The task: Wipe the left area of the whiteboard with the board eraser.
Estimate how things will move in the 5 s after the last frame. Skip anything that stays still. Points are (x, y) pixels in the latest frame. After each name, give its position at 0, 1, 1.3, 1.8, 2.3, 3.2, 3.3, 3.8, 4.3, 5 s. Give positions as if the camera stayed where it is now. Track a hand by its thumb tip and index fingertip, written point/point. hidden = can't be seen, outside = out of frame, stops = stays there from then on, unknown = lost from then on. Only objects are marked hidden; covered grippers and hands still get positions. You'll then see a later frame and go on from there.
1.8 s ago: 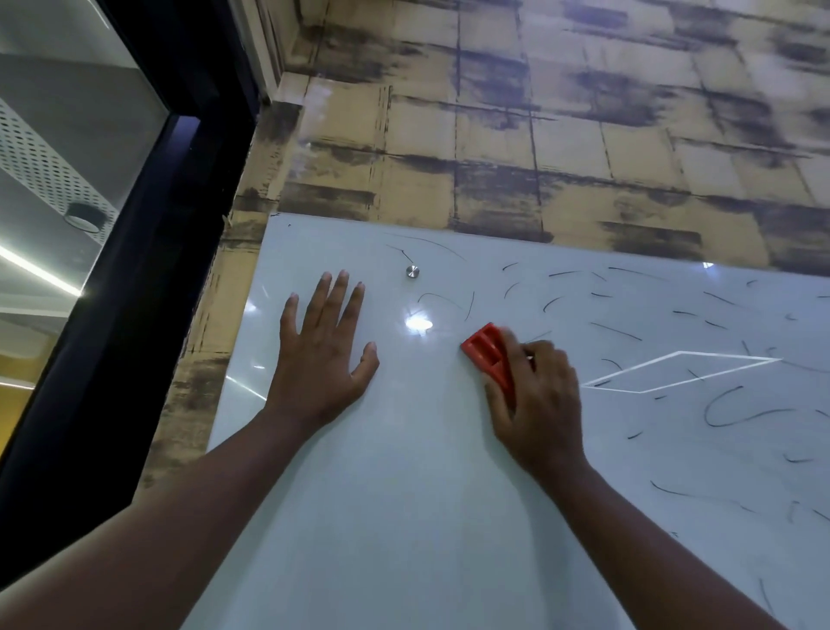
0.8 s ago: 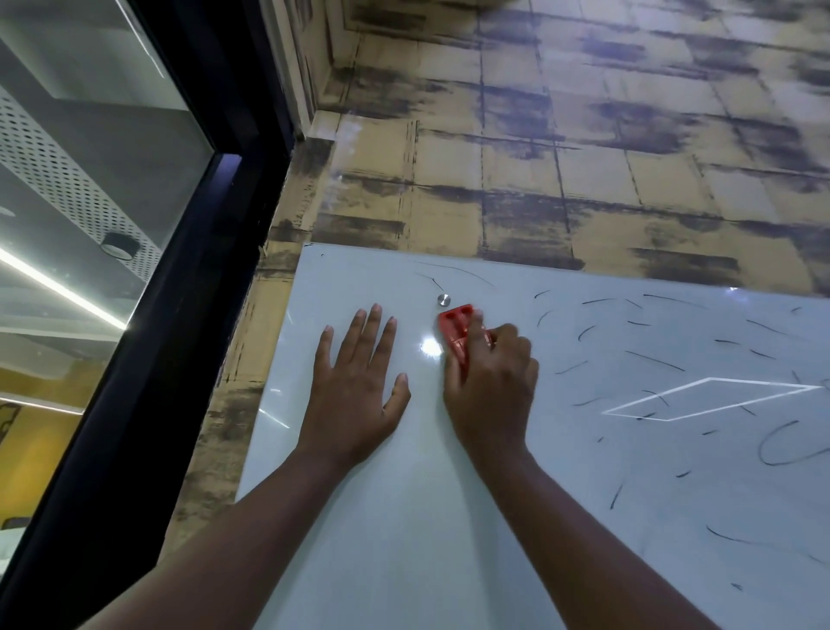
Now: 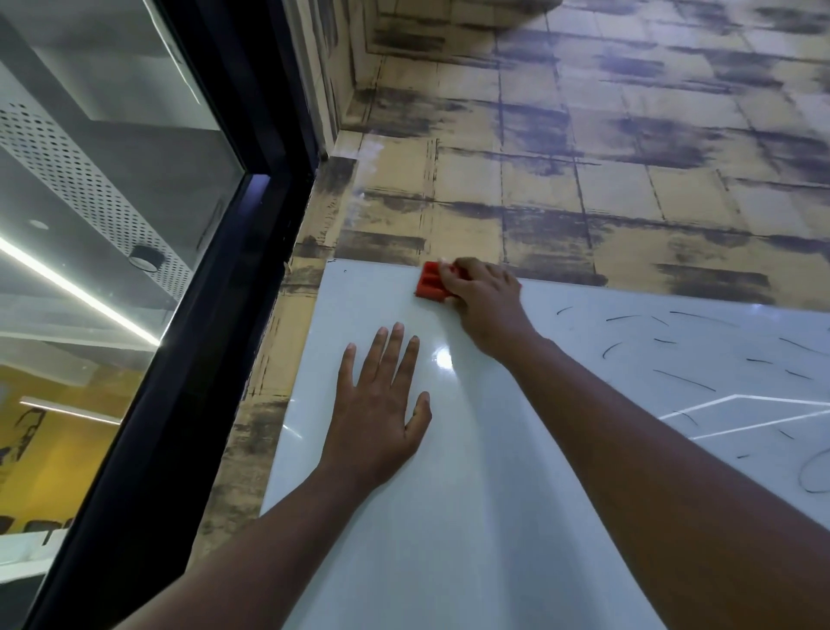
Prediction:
red board eraser: (447, 282) (431, 278) (322, 285) (406, 263) (432, 349) (696, 332) (680, 330) (583, 343) (698, 355) (686, 408)
left hand: (423, 392)/(411, 336) (412, 400)/(404, 344) (403, 403)/(391, 353) (403, 405)/(397, 351) (378, 433)/(376, 383) (539, 394)/(527, 350) (540, 395)/(528, 349) (542, 394)/(527, 350) (540, 395)/(530, 350) (536, 402)/(529, 355)
right hand: (448, 295)/(440, 254) (428, 291)/(412, 245) (311, 307)/(297, 262) (405, 276)/(392, 246) (438, 371)/(428, 335) (683, 327)/(701, 309) (670, 320)/(689, 306) (583, 350)/(584, 307) (682, 350)/(707, 332) (682, 422)/(694, 381)

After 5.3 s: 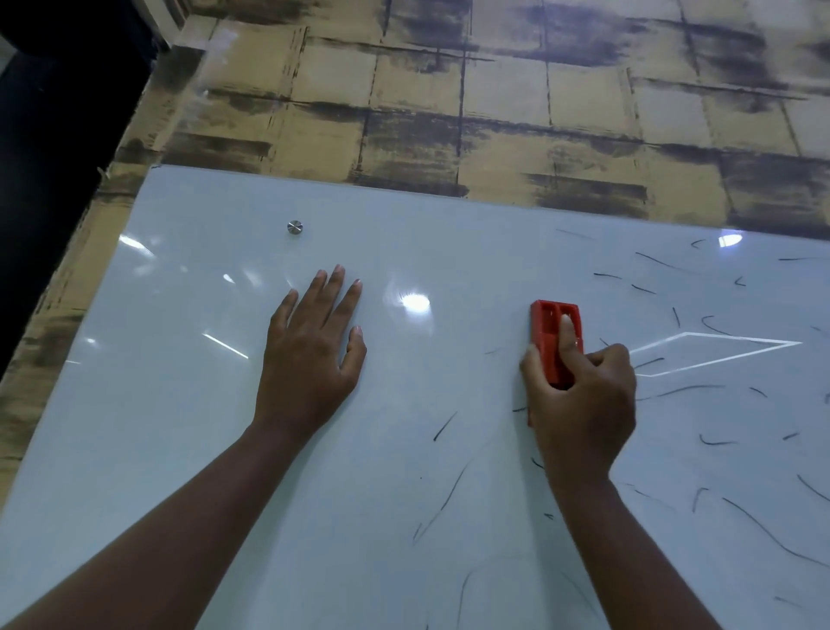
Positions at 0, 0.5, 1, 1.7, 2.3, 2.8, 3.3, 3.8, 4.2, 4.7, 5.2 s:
red board eraser: (558, 351) (439, 416) (525, 415) (580, 446) (435, 553) (577, 555) (495, 617) outside outside outside outside
left hand: (349, 327)/(349, 277) (346, 354)/(343, 302) (342, 378)/(336, 325) (326, 414)/(324, 359) (325, 441)/(319, 382) (315, 480)/(311, 420) (310, 539)/(302, 472) (301, 585)/(293, 511) outside/(283, 559) outside/(276, 602) outside
right hand: (533, 355)/(567, 321) (433, 430)/(446, 380) (501, 432)/(531, 384) (566, 468)/(588, 418) (419, 613)/(431, 524) (557, 589)/(574, 503) outside/(483, 581) outside outside outside outside

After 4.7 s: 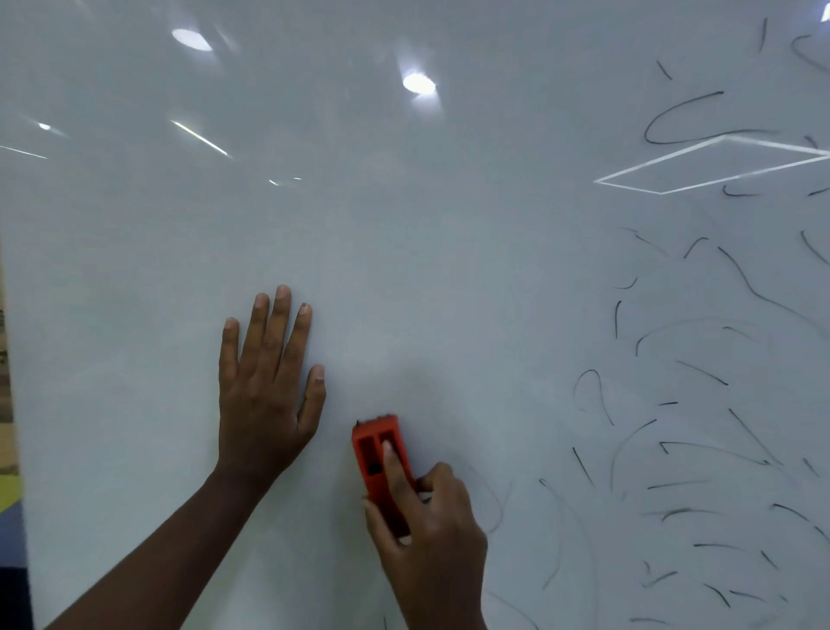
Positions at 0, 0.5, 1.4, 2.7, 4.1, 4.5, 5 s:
red board eraser: (386, 473) (542, 468) (477, 515) (538, 598) outside outside outside
left hand: (309, 365)/(291, 308) (306, 395)/(291, 341) (312, 456)/(294, 405) (319, 494)/(301, 445) (325, 535)/(309, 486) (327, 540)/(311, 490) (331, 547)/(318, 499)
right hand: (360, 521)/(383, 452) (514, 482)/(567, 441) (463, 538)/(497, 495) (530, 598)/(575, 586) outside outside outside

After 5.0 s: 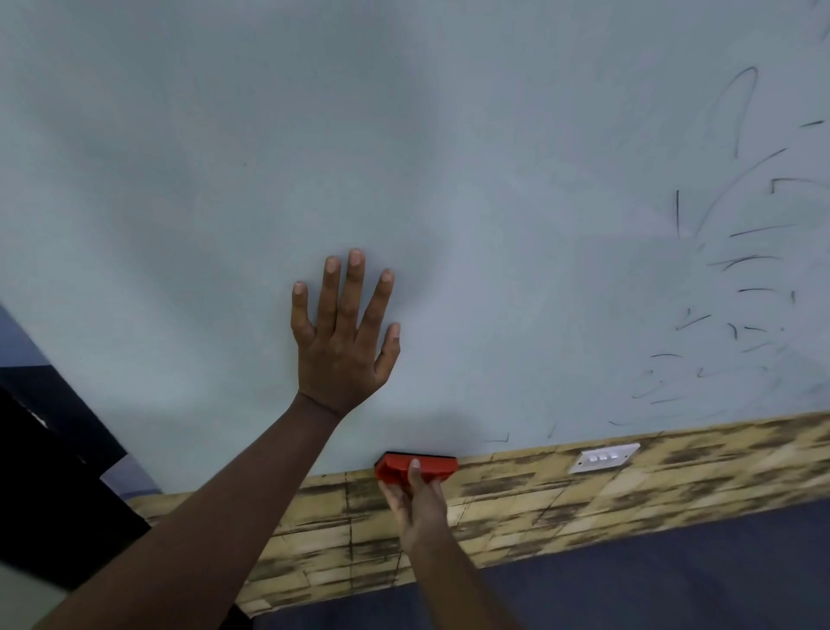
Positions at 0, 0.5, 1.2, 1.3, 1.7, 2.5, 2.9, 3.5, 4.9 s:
red board eraser: (416, 468) (498, 427) (514, 440) (517, 453) (574, 423) (512, 447) (550, 425) (632, 433) (717, 371)
left hand: (387, 317)/(373, 267) (384, 342)/(371, 294) (392, 393)/(398, 351) (404, 388)/(422, 345) (451, 385)/(480, 340) (500, 376)/(507, 335) (503, 379)/(508, 339) (557, 313)/(561, 268) (560, 329)/(565, 286)
right hand: (407, 467)/(418, 466) (492, 422)/(522, 429) (517, 440)/(529, 445) (519, 451)/(524, 456) (581, 420)/(586, 425) (517, 448)/(512, 455) (556, 419)/(566, 427) (646, 429)/(640, 434) (713, 377)/(739, 372)

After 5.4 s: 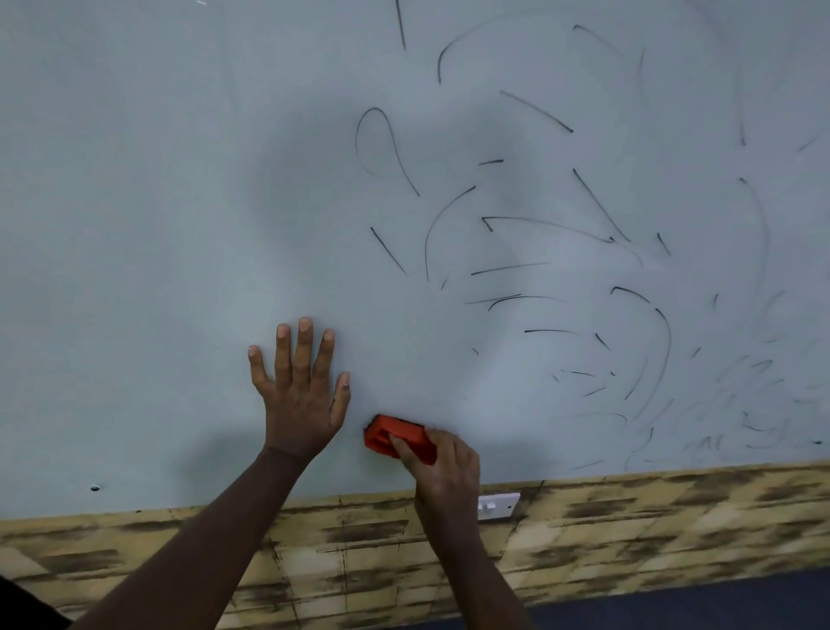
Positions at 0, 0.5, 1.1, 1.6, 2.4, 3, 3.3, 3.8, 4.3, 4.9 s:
red board eraser: (409, 442) (571, 359) (474, 323) (551, 286) (612, 190) (396, 263) (524, 99) (392, 209) (482, 60) outside
left hand: (341, 370)/(318, 327) (336, 360)/(319, 321) (299, 231)/(263, 157) (301, 234)/(266, 164) (303, 238)/(267, 169) (306, 239)/(269, 171) (306, 241)/(271, 172) (310, 240)/(274, 168) (203, 11)/outside outside
right hand: (424, 459)/(412, 420) (564, 358)/(596, 348) (466, 344)/(480, 309) (517, 298)/(552, 268) (583, 204)/(665, 153) (399, 277)/(401, 222) (508, 131)/(570, 41) (393, 236)/(396, 158) (461, 110)/outside outside

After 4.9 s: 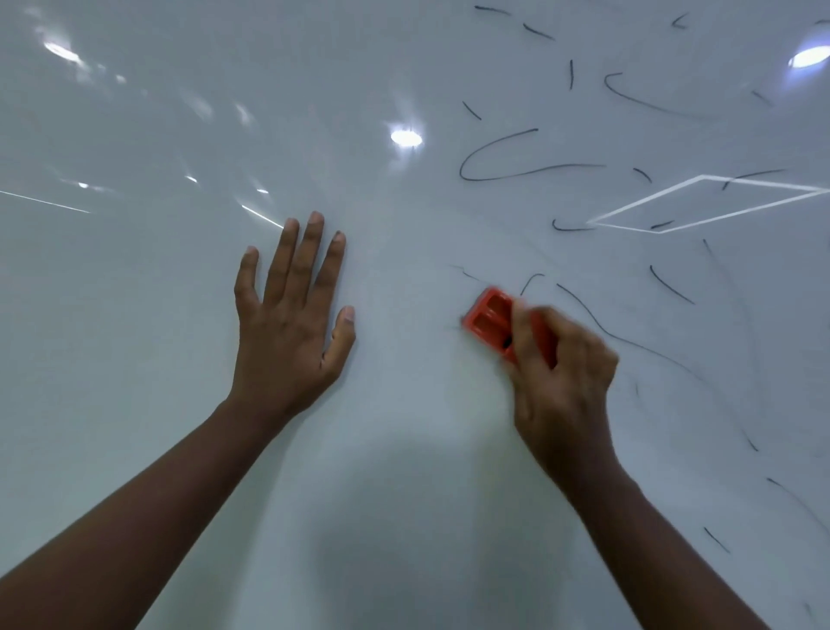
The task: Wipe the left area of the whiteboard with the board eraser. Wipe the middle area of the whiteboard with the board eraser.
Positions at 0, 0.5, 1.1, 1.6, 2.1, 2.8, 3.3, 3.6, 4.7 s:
red board eraser: (514, 330) (435, 405) (510, 215) (411, 386) (491, 136) (406, 207) (587, 5) (417, 27) outside
left hand: (341, 302)/(326, 233) (342, 304)/(324, 233) (341, 305)/(326, 236) (344, 307)/(328, 236) (318, 174)/(309, 100) (320, 174)/(308, 96) (319, 171)/(311, 95) (331, 100)/(315, 45) (351, 54)/outside
right hand: (518, 349)/(534, 301) (435, 427)/(432, 378) (516, 233)/(525, 181) (410, 413)/(389, 365) (507, 152)/(507, 92) (414, 229)/(399, 176) (583, 37)/outside (426, 65)/outside outside

